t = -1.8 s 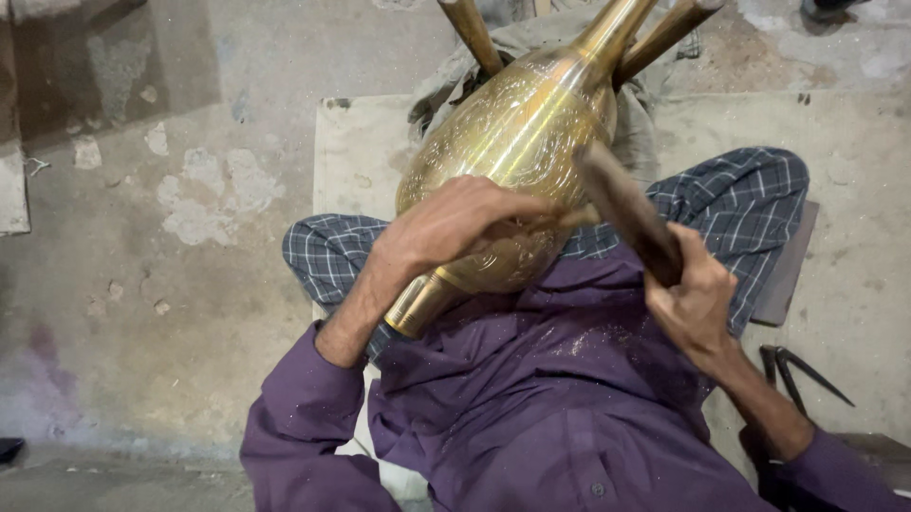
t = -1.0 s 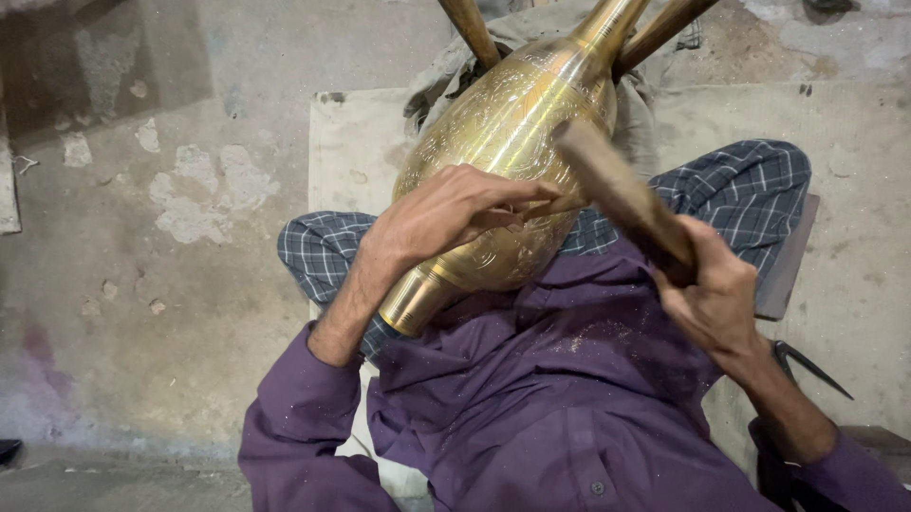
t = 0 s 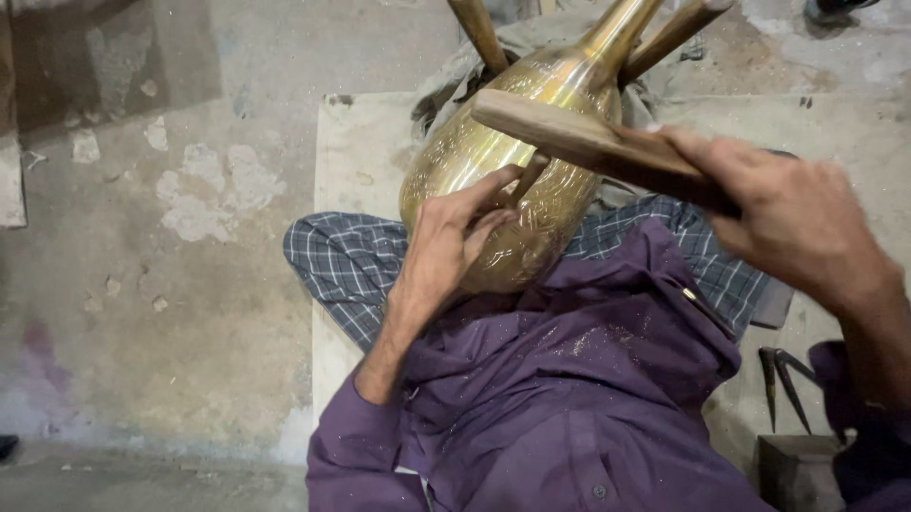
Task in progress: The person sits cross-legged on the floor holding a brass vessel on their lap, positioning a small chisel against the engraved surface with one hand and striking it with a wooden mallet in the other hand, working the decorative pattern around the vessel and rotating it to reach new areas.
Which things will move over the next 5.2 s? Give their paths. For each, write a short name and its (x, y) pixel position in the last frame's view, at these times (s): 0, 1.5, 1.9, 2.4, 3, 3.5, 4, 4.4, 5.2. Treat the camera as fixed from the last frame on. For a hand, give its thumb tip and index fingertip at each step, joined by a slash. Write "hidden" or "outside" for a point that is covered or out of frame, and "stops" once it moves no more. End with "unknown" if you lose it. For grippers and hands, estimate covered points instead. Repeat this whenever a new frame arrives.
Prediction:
small chisel: (525, 182) (476, 182) (475, 186) (491, 188) (494, 196) (531, 195) (569, 219) (573, 241) (571, 223)
wooden mallet stick: (609, 154) (581, 131) (560, 116) (570, 114) (593, 153) (637, 164) (761, 209) (679, 259) (666, 211)
left hand: (506, 216)/(513, 168) (489, 213)/(466, 171) (487, 213)/(469, 172) (496, 221)/(485, 177) (498, 226)/(488, 183) (511, 231)/(524, 184) (531, 240)/(570, 203) (527, 246)/(567, 227) (529, 235)/(572, 206)
right hand: (689, 197)/(669, 129) (681, 145)/(628, 75) (661, 139)/(608, 84) (674, 159)/(634, 99) (691, 175)/(659, 118) (688, 204)/(688, 155) (668, 263)/(694, 228) (641, 288)/(668, 262) (628, 296)/(662, 261)

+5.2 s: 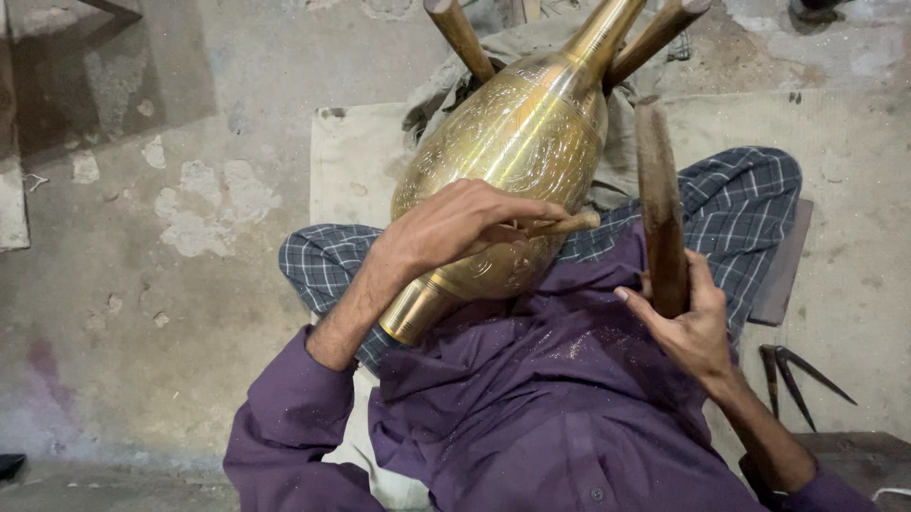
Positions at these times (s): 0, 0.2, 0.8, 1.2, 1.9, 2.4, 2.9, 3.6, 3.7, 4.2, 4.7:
small chisel: (564, 226) (561, 230) (558, 219) (542, 206) (485, 201) (482, 201) (475, 204) (482, 205) (485, 207) (496, 207) (505, 211)
wooden mallet stick: (660, 210) (705, 221) (645, 208) (656, 202) (598, 126) (599, 150) (588, 141) (548, 117) (615, 171) (624, 181) (610, 187)
left hand: (523, 240)/(564, 209) (525, 238)/(565, 212) (518, 244)/(552, 205) (514, 240)/(532, 193) (488, 231)/(475, 187) (494, 229)/(476, 186) (484, 232)/(471, 191) (488, 231)/(476, 191) (489, 233)/(476, 192) (488, 236)/(483, 194) (493, 243)/(497, 206)
right hand: (626, 297)/(659, 260) (629, 292)/(663, 263) (638, 277)/(664, 248) (648, 251)/(671, 208) (683, 177)/(659, 106) (671, 197)/(648, 135) (682, 173)/(636, 109) (655, 176)/(602, 113) (658, 187)/(607, 135) (668, 196)/(631, 146) (676, 222)/(640, 155)

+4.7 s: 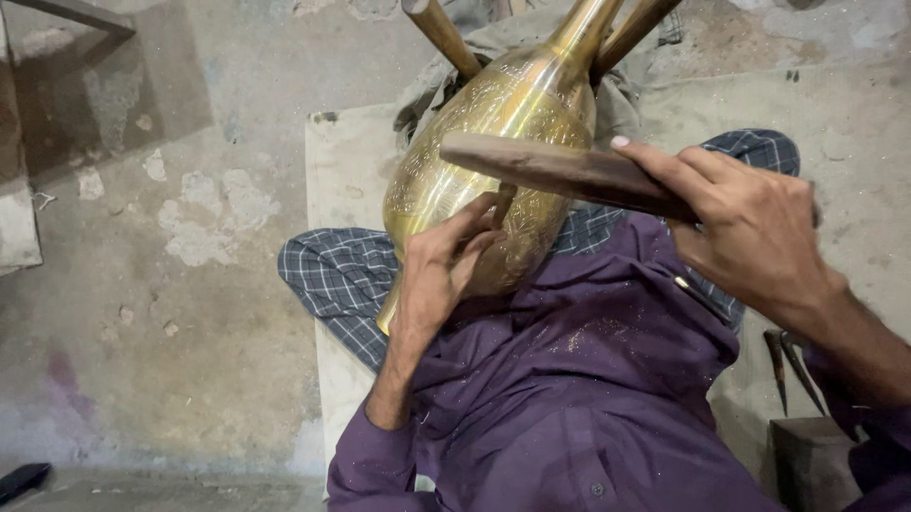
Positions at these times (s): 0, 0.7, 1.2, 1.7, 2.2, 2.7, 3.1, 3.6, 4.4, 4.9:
small chisel: (501, 206) (526, 213) (534, 218) (558, 234) (558, 238) (568, 256) (551, 216) (566, 245) (566, 243) (552, 220)
wooden mallet stick: (605, 176) (630, 177) (700, 178) (707, 229) (660, 260) (759, 283) (647, 223) (742, 244) (642, 251) (665, 214)
left hand: (491, 239)/(492, 202) (505, 247)/(518, 204) (509, 246)/(530, 201) (516, 245)/(554, 214) (517, 247)/(559, 216) (522, 265)/(559, 240) (515, 238)/(549, 194) (524, 246)/(563, 226) (525, 250)/(559, 225) (503, 238)/(542, 204)
right hand: (674, 208)/(633, 143) (663, 232)/(665, 188) (661, 255)/(689, 220) (649, 273)/(675, 245) (631, 297)/(663, 272) (639, 297)/(659, 277) (624, 301)/(657, 250) (625, 301)/(646, 283) (628, 303)/(647, 280) (663, 281)/(677, 242)

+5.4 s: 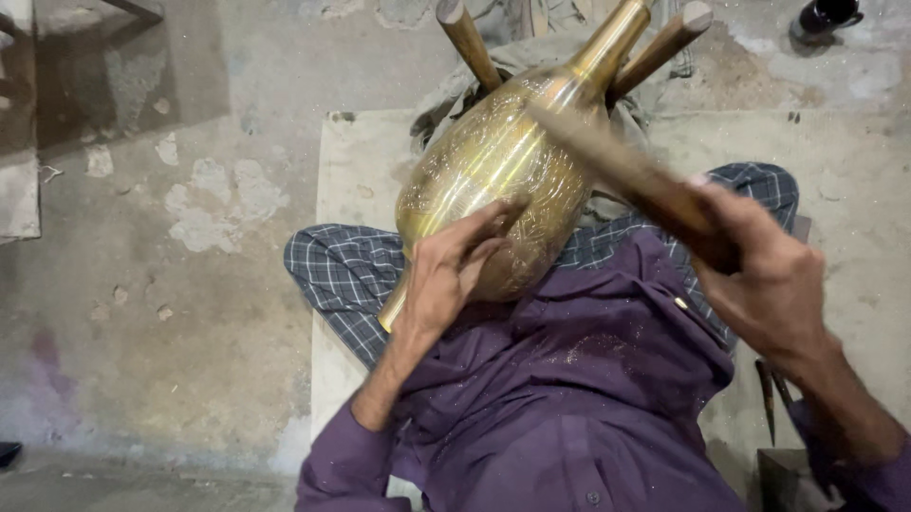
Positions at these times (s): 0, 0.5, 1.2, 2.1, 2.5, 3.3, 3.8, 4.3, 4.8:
small chisel: (510, 215) (486, 232) (523, 224) (550, 231) (552, 229) (397, 151) (408, 159) (398, 181) (432, 156)
wooden mallet stick: (638, 185) (602, 211) (650, 197) (716, 224) (624, 235) (592, 244) (602, 250) (659, 199) (617, 119)
left hand: (502, 244)/(506, 201) (490, 247)/(486, 220) (510, 254)/(521, 208) (515, 255)/(543, 215) (512, 242)/(547, 223) (391, 149)/(422, 161) (407, 151)/(427, 165) (407, 185)/(393, 167) (461, 183)/(420, 144)
right hand: (687, 247)/(699, 181) (708, 236)/(671, 188) (686, 251)/(689, 188) (663, 276)/(686, 228) (645, 290)/(657, 249) (574, 314)/(565, 255) (587, 329)/(576, 255) (643, 263)/(647, 200) (668, 194)/(658, 118)

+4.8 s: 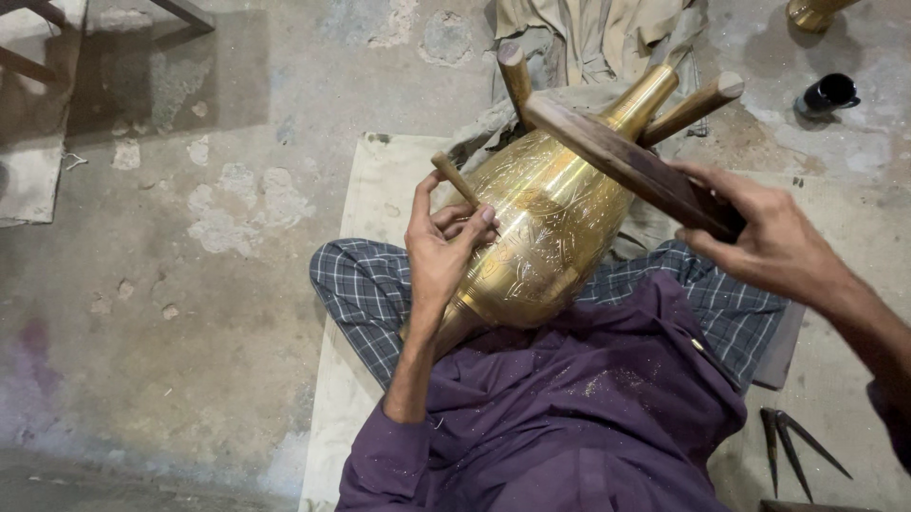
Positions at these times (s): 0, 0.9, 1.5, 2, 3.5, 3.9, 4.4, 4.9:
small chisel: (460, 183) (474, 188) (480, 188) (479, 185) (491, 195) (494, 197) (490, 208) (487, 211)
wooden mallet stick: (636, 168) (579, 83) (584, 100) (588, 111) (617, 138) (598, 103) (599, 110) (593, 144)
left hand: (485, 212)/(448, 171) (498, 219)/(470, 183) (499, 220)/(475, 180) (499, 219)/(475, 181) (504, 227)/(486, 186) (504, 234)/(487, 194) (502, 240)/(484, 201) (502, 240)/(484, 201)
right hand: (681, 242)/(675, 170) (637, 130)/(609, 53) (653, 132)/(611, 59) (640, 117)/(607, 60) (688, 156)/(638, 106) (696, 159)/(653, 91) (699, 160)/(647, 89) (693, 155)/(628, 100)

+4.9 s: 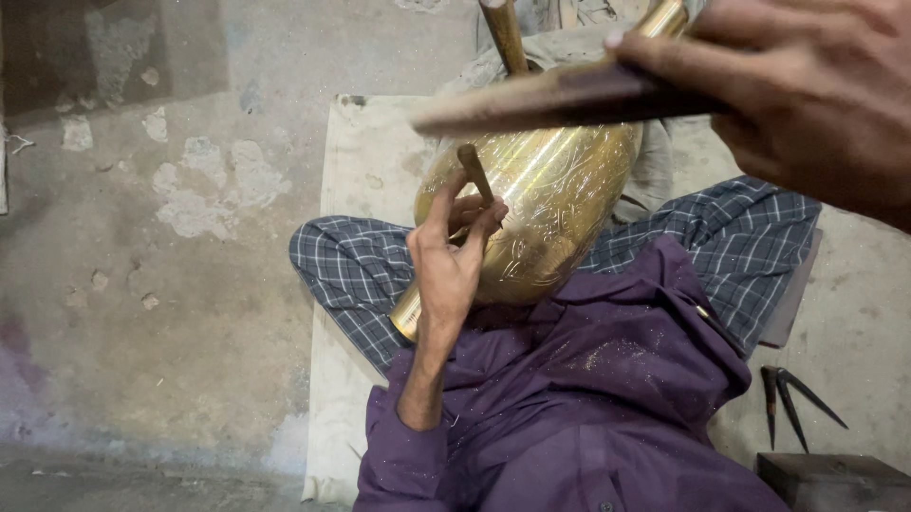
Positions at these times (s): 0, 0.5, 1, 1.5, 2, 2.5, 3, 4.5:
small chisel: (477, 176) (465, 191) (469, 205) (469, 198) (554, 188) (567, 208) (561, 193) (530, 174)
wooden mallet stick: (591, 97) (576, 108) (555, 135) (580, 127) (650, 134) (722, 180) (742, 152) (692, 94)
left hand: (494, 207)/(473, 166) (491, 211)/(460, 182) (487, 220)/(459, 194) (492, 217)/(457, 187) (524, 217)/(551, 176) (529, 232)/(565, 192) (526, 230)/(553, 180) (520, 210)/(526, 164)
right hand: (704, 105)/(632, 43) (672, 89)/(603, 54) (650, 110)/(567, 67) (678, 108)/(601, 68) (698, 207)/(710, 155) (693, 247)/(708, 208) (698, 232)/(717, 194) (721, 183)/(701, 102)

